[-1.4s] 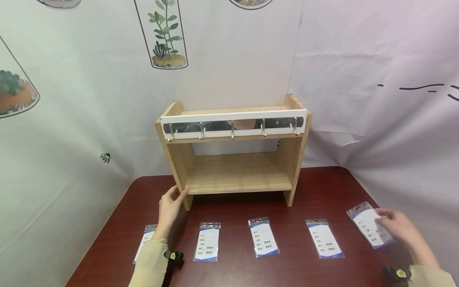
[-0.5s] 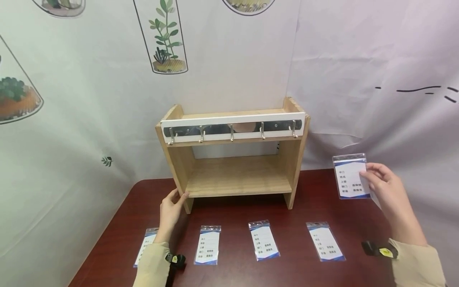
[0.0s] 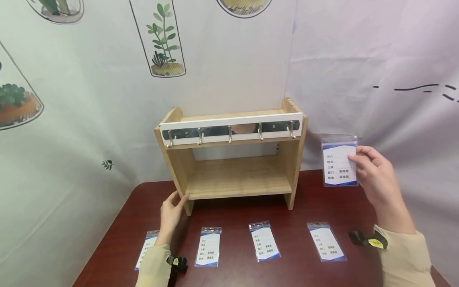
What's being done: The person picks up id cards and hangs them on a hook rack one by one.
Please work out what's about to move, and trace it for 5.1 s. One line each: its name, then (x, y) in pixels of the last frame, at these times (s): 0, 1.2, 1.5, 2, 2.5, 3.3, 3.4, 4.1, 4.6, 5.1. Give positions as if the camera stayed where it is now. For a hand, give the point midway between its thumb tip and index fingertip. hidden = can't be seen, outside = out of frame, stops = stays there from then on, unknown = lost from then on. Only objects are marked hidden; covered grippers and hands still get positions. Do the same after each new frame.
blue and white ID card: (340, 161) (301, 156) (299, 160) (300, 160) (300, 160) (293, 161) (293, 161) (290, 159) stops
right hand: (352, 154) (309, 145) (306, 146) (305, 148) (305, 149) (300, 150) (300, 150) (297, 149) (298, 150) (301, 155)

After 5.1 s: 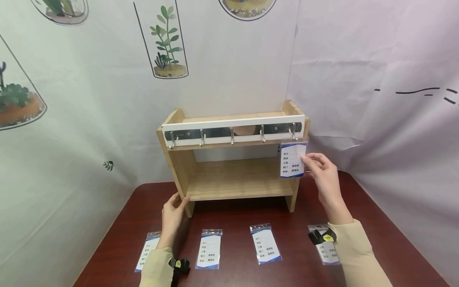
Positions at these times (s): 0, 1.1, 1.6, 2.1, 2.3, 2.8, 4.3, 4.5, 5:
right hand: (303, 157) (332, 187) (332, 200) (332, 214) (331, 217) (329, 228) (331, 238) stops

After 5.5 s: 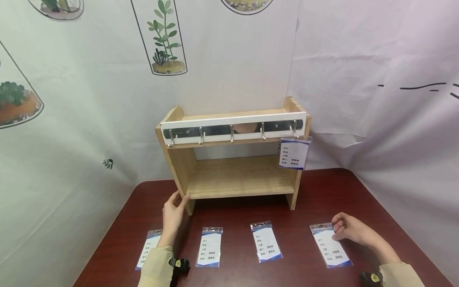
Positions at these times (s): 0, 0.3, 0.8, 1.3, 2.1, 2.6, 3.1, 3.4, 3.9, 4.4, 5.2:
blue and white ID card: (331, 245) (330, 241) (332, 235) (329, 223) (320, 196) (309, 183) (295, 172) (284, 169) (271, 165) (268, 162) (266, 162)
right hand: (335, 234) (334, 230) (332, 220) (334, 209) (329, 187) (320, 171) (307, 157) (295, 152) (280, 146) (275, 142) (271, 142)

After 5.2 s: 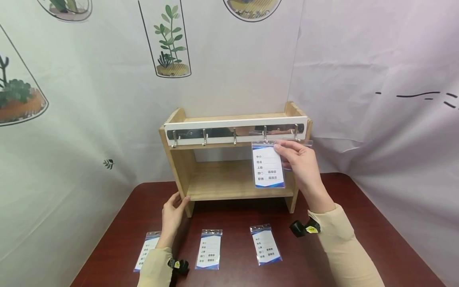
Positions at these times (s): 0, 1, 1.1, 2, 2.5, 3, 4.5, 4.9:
right hand: (273, 145) (273, 146) (273, 146) (273, 152) (272, 158) (271, 164) (268, 198) (266, 208)

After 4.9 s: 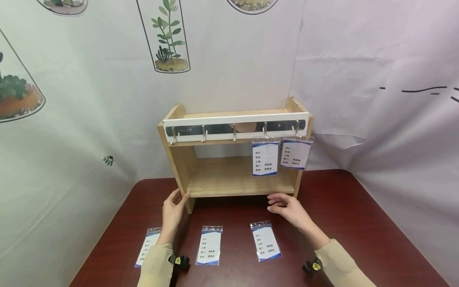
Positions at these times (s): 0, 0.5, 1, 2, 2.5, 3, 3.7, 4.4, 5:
right hand: (266, 206) (265, 218) (264, 225) (265, 231) (266, 231) (266, 231) (266, 231) (265, 225) (260, 222)

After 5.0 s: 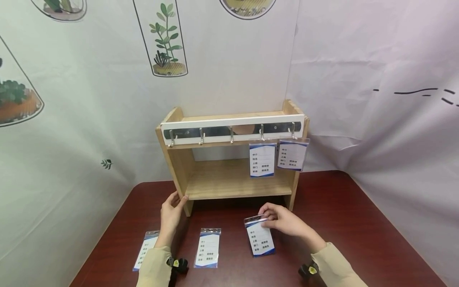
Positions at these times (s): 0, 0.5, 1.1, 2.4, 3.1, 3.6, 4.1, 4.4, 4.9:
blue and white ID card: (259, 235) (254, 229) (247, 213) (237, 178) (234, 169) (230, 165) stops
right hand: (258, 223) (253, 217) (248, 198) (242, 161) (239, 150) (236, 145) stops

